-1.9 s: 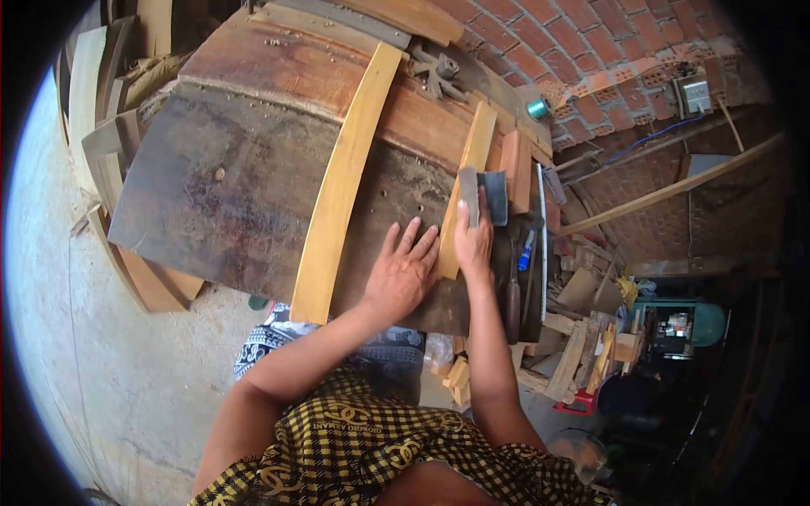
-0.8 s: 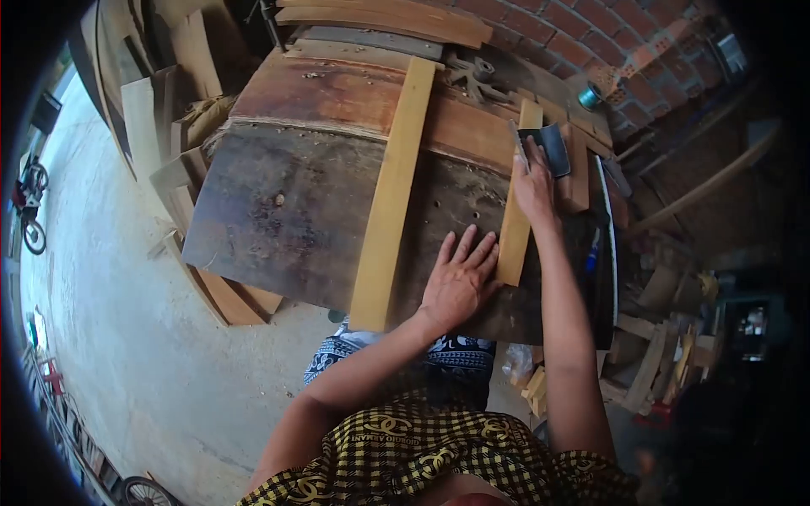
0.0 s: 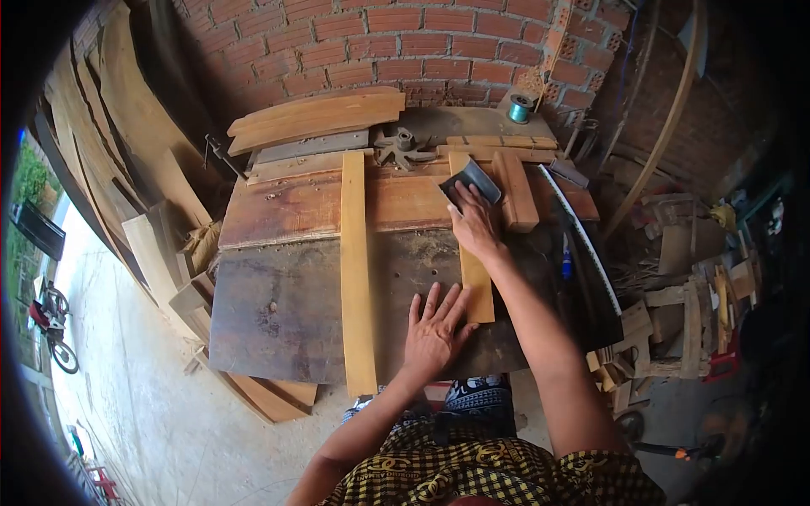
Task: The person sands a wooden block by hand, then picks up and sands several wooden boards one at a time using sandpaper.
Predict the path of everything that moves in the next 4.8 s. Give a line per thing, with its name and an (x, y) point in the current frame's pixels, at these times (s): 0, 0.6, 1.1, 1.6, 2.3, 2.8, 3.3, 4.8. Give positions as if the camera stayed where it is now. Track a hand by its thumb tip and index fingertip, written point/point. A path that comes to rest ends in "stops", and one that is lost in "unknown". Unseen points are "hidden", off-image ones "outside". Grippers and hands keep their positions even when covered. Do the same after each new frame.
folded gray sandpaper sheet: (470, 185) (469, 174) (475, 189) (485, 242) (485, 257) (468, 185) (475, 231) (520, 316)
left hand: (473, 324)/(461, 290) (474, 324)/(474, 295) (473, 324)/(474, 294) (471, 325)/(462, 287) (468, 323)/(457, 292) (471, 323)/(459, 292) (471, 323)/(460, 291) (493, 289)/(464, 250)
right hand: (448, 208)/(452, 190) (448, 193)/(450, 178) (458, 208)/(459, 191) (472, 272)/(470, 249) (470, 284)/(467, 262) (450, 203)/(450, 188) (462, 249)/(458, 232) (516, 329)/(511, 317)

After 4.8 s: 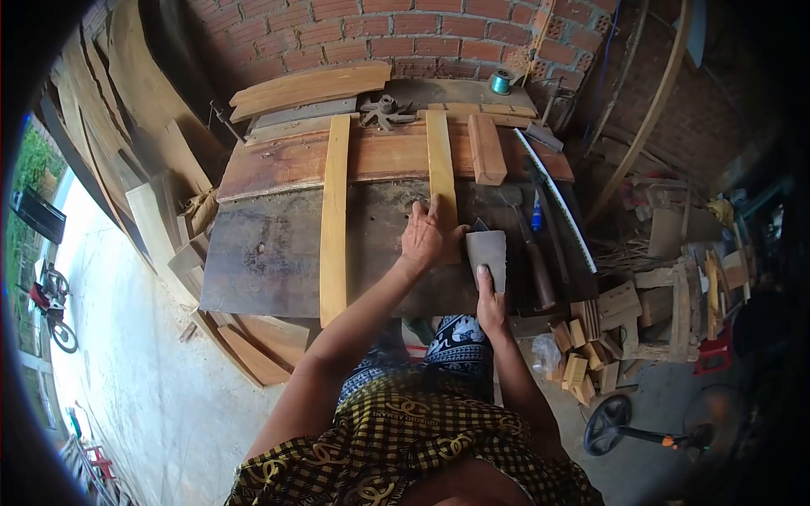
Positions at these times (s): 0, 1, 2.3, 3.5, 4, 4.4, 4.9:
folded gray sandpaper sheet: (486, 258) (496, 259) (491, 260) (450, 181) (441, 143) (445, 173) (440, 119)
short yellow wooden slat: (442, 181) (438, 201) (437, 181) stops
left hand: (461, 232)/(434, 196) (433, 235)/(433, 213) (455, 239)/(432, 200) (430, 264)/(422, 241) stops
right hand: (480, 268)/(478, 261) (493, 266)/(491, 257) (486, 270)/(487, 260) (434, 197)/(432, 182) (424, 152)/(425, 142) (427, 191)/(429, 173) (422, 125)/(425, 115)

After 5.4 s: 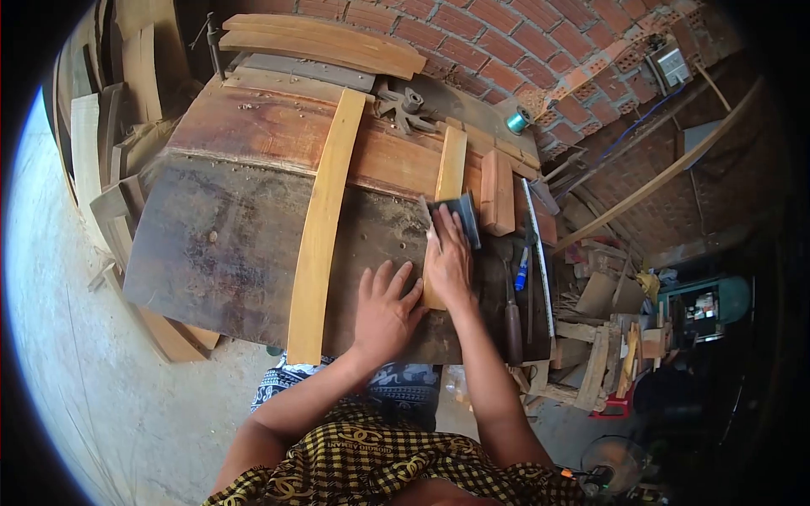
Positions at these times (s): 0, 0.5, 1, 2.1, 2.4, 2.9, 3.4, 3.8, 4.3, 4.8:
folded gray sandpaper sheet: (452, 221) (461, 185) (468, 163) (461, 171) (447, 306) (455, 253) (457, 242) (448, 313) (465, 163) (453, 279)
right hand: (430, 234)/(436, 213) (436, 193)/(442, 176) (445, 162)/(449, 150) (439, 177)/(445, 160) (427, 322)/(431, 298) (438, 258)/(445, 239) (439, 245)/(446, 227) (427, 332)/(435, 308) (447, 165)/(454, 159) (432, 300)/(443, 274)

